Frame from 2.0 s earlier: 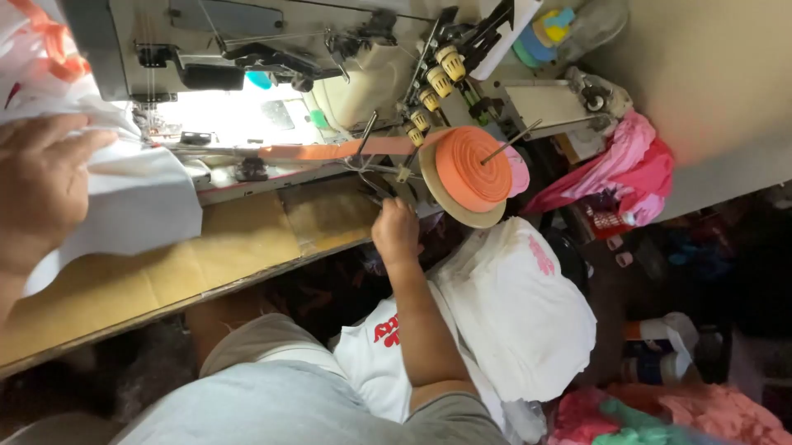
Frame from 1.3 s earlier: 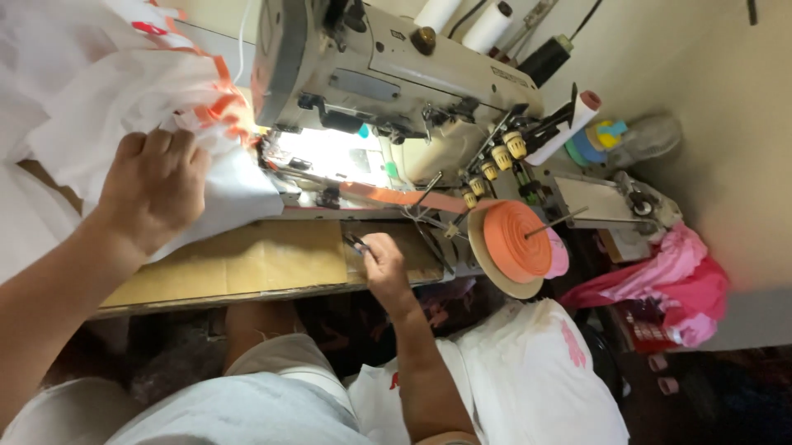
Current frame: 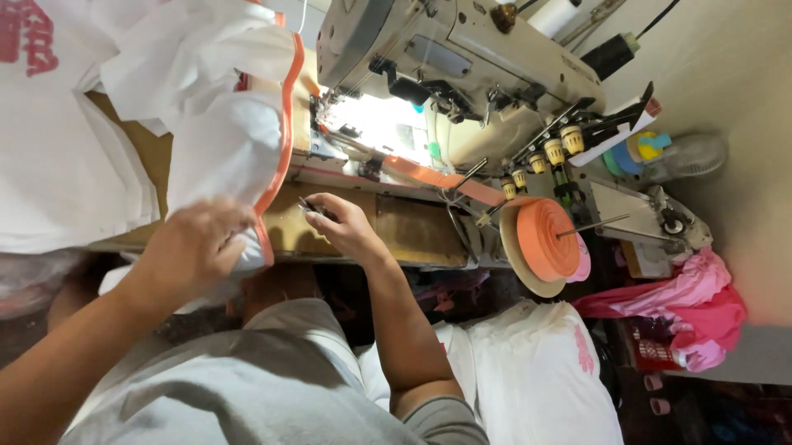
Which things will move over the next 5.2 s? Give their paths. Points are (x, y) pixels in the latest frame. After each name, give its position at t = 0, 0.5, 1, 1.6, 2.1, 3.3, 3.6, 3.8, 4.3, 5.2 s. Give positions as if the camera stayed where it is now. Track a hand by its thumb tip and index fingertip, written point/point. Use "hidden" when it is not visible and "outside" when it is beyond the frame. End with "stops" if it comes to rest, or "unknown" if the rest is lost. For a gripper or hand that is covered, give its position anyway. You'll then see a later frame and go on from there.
blue and black thread snips: (316, 209) (310, 207) (270, 170) (309, 209) (371, 202) stops
metal tweezers: (458, 230) (458, 230) (458, 230) (458, 230) (458, 230) (441, 218) (449, 194) (456, 178) (467, 175) (351, 158)
white printed shirt with orange trim: (235, 262) (226, 234) (230, 271) (214, 261) (208, 279) (272, 279) (284, 279) stops
white printed shirt with orange trim: (217, 111) (214, 82) stops
left hand: (228, 241)/(249, 233) (229, 213)/(238, 193) (247, 222)/(262, 218) (214, 248)/(233, 246) (199, 259)/(227, 262) (344, 229)/(346, 235) (331, 224)/(332, 222) stops
right hand: (307, 215)/(303, 207) (304, 211)/(303, 203) (283, 178)/(280, 166) (311, 219)/(319, 206) (414, 157)/(418, 169) (439, 222)/(439, 214) (404, 204)/(408, 184) (448, 190)/(459, 166) (466, 166)/(463, 166) (359, 191)/(355, 156)

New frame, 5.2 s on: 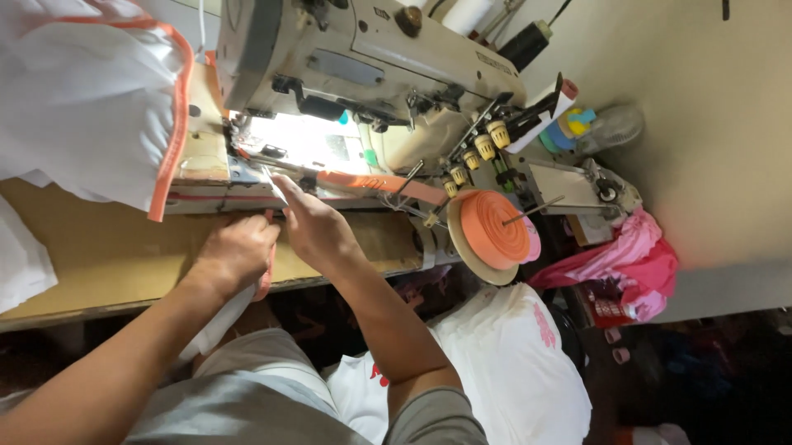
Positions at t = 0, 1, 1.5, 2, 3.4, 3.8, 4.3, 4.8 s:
blue and black thread snips: (307, 218) (307, 218) (308, 215) (318, 218) hidden (278, 238) (277, 225) (303, 190)
metal tweezers: (271, 178) (305, 196) (383, 243) stops
white printed shirt with orange trim: (226, 315) (227, 306) (220, 270) outside (52, 311) (115, 285) (106, 272) (164, 273)
left hand: (266, 247)/(268, 248) (265, 241)/(266, 243) (219, 206)/(252, 182) outside outside/(19, 273) (20, 258)/(34, 249) outside (190, 231)/(195, 218)
right hand: (288, 212)/(275, 176) (319, 224)/(317, 207) (317, 233)/(309, 220) (329, 229)/(327, 230) (189, 245)/(195, 236) (256, 225)/(266, 229) (269, 236)/(280, 238) (296, 200)/(283, 201)

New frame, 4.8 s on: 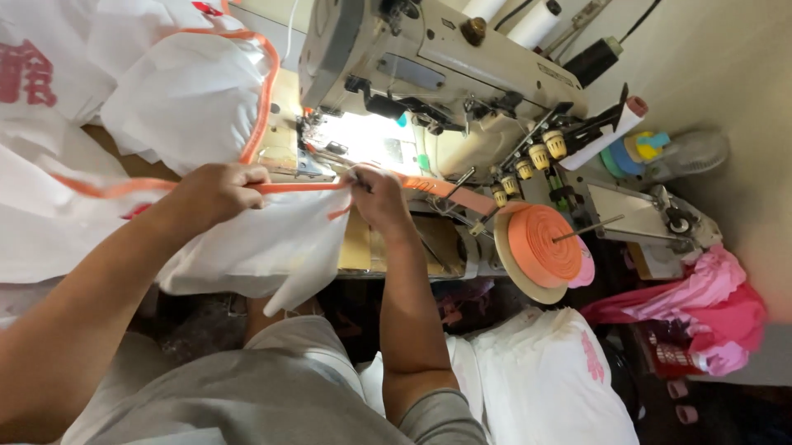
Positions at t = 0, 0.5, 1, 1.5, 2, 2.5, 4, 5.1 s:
blue and black thread snips: (360, 182) (292, 258) (304, 243) (287, 254) (287, 258) (295, 256) (355, 248) (326, 251)
white printed shirt with orange trim: (235, 241) (201, 253) (219, 254) (218, 258) (217, 262) (221, 267) (206, 242) (195, 246)
left hand: (260, 207)/(265, 197) (247, 213)/(255, 212) (240, 223)/(259, 223) (247, 224)/(258, 222) (246, 226)/(253, 233) (264, 227)/(268, 236) (336, 233)/(337, 236) (318, 241)/(317, 237)
right hand: (353, 190)/(342, 189) (287, 238)/(275, 235) (305, 218)/(291, 230) (285, 229)/(272, 245) (277, 225)/(276, 231) (287, 223)/(286, 234) (344, 242)/(342, 236) (319, 255)/(320, 243)

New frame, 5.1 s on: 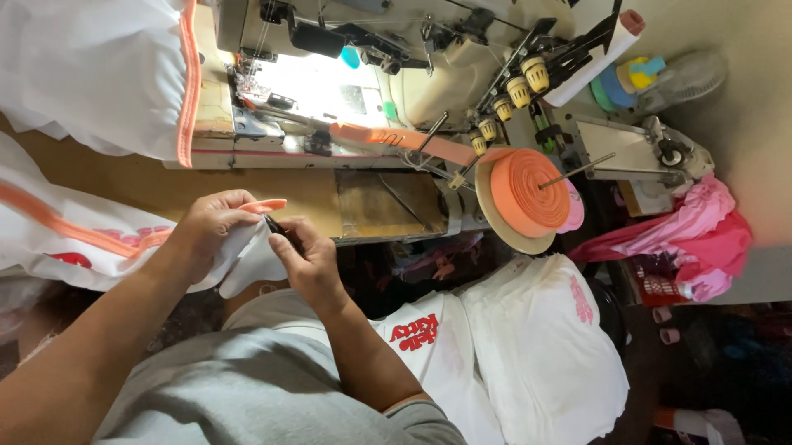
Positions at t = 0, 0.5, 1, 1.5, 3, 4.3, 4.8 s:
blue and black thread snips: (281, 231) (281, 228) (280, 225) (281, 225) (288, 223) (297, 243) (311, 234)
left hand: (266, 223)/(265, 218) (263, 222)/(265, 219) (261, 224)/(264, 225) (257, 222)/(258, 222) (251, 231)/(254, 226) (273, 227)/(272, 228) (257, 201)/(261, 199)
right hand: (273, 236)/(273, 223) (272, 230)/(272, 225) (268, 228)/(268, 223) (267, 227)/(265, 221) (274, 219)/(271, 215) (278, 231)/(278, 230) (296, 220)/(291, 223)

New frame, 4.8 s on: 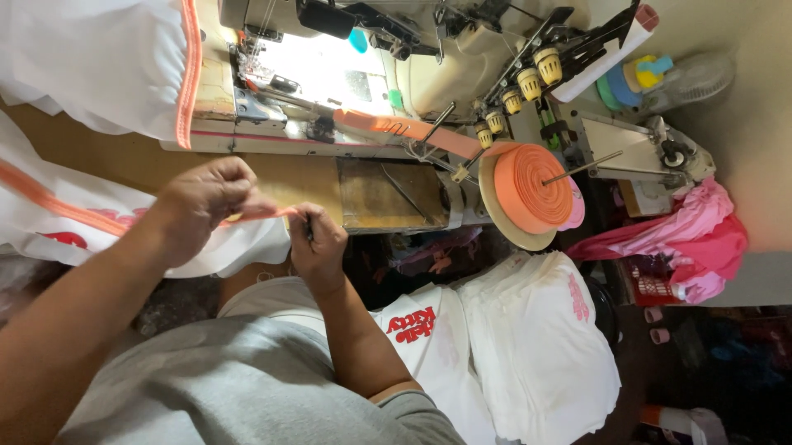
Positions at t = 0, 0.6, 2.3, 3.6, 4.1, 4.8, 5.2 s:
blue and black thread snips: (308, 227) (350, 180) (273, 224) (353, 201) stops
white printed shirt with orange trim: (111, 225) (136, 217) (121, 231) (91, 170) (73, 124) (94, 112) (95, 102)
left hand: (253, 191)/(257, 189) (116, 227)/(108, 238) (79, 259)/(17, 253) (14, 33)/outside (212, 149)/(215, 114) (237, 129)/(237, 92) (230, 125)/(250, 110)
right hand: (293, 212)/(287, 214) (342, 172)/(339, 177) (262, 210)/(258, 208) (229, 137)/(226, 149) (222, 164)/(222, 156) (241, 160)/(257, 135) (232, 154)/(232, 142)

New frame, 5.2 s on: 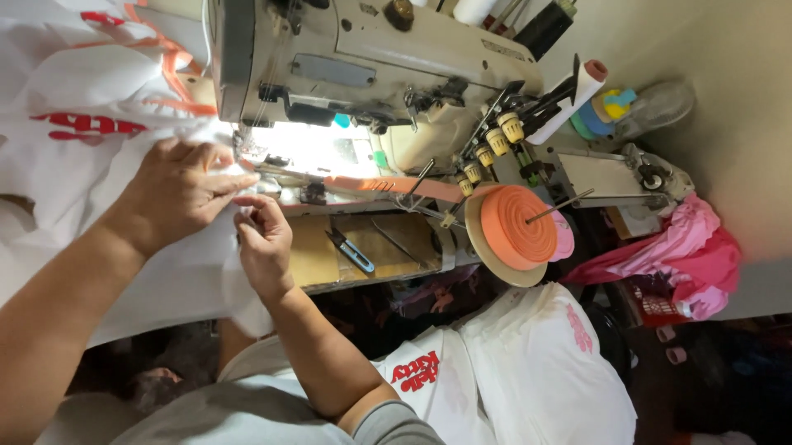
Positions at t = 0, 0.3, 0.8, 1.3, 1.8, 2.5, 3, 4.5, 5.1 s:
blue and black thread snips: (350, 250) (350, 250) (363, 239) hidden hidden hidden hidden hidden hidden
white printed shirt with orange trim: (118, 185) (142, 189) (180, 213) (159, 199) (128, 209) (166, 177) (132, 147) (107, 47) (69, 56)
left hand: (235, 193)/(252, 178) (181, 254)/(190, 245) (141, 301)/(160, 280) (143, 325)/(182, 302) (90, 341)/(149, 322) (148, 230)/(182, 218) (223, 201)/(234, 173) (63, 58)/(67, 27) outside
right hand: (237, 217)/(236, 207) (257, 253)/(234, 234) (374, 258)/(365, 232) (342, 231)/(332, 232) (241, 250)/(235, 238) (286, 226)/(277, 220) (238, 211)/(235, 210) (413, 233)/(415, 214) (49, 253)/outside

